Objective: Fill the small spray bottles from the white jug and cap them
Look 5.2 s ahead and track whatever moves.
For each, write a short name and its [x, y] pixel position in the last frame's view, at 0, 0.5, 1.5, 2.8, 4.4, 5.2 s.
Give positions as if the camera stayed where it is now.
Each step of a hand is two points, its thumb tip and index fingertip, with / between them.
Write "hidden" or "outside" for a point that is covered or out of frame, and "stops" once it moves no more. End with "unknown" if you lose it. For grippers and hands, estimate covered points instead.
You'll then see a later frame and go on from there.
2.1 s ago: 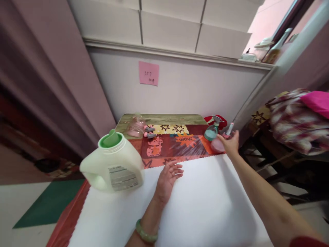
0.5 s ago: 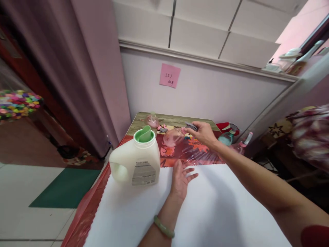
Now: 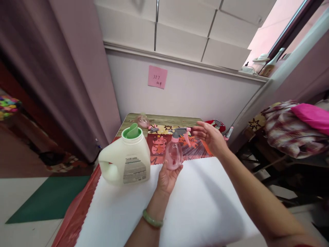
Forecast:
clear pink spray bottle: [173, 154] [180, 159] [183, 159] [187, 163] hidden [176, 149]
grey and pink spray head with tube: [180, 132] [187, 135] [197, 141] [199, 141] [206, 158] [204, 160]
left hand: [168, 158]/[171, 152] [169, 157]/[183, 161] [167, 159]/[187, 166] [178, 164]/[188, 164] unknown
right hand: [197, 129]/[193, 126] [181, 141]/[179, 139] [186, 136]/[187, 144] [189, 136]/[189, 144] [208, 160]/[209, 155] [182, 163]/[183, 155]

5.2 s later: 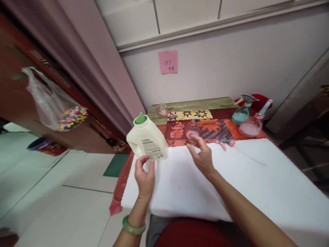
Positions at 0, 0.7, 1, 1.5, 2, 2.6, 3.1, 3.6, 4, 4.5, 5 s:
white jug with green spout: [148, 141] [147, 141] [145, 140] [153, 139] [151, 141] [152, 133] [151, 129] [150, 126] stops
left hand: [154, 159]/[149, 157] [139, 153]/[132, 149] unknown
right hand: [188, 144]/[190, 136] [171, 142]/[171, 136] [156, 143]/[163, 132] [157, 146]/[160, 137] [161, 143]/[163, 134] [178, 128]/[177, 123] [179, 127]/[177, 124] stops

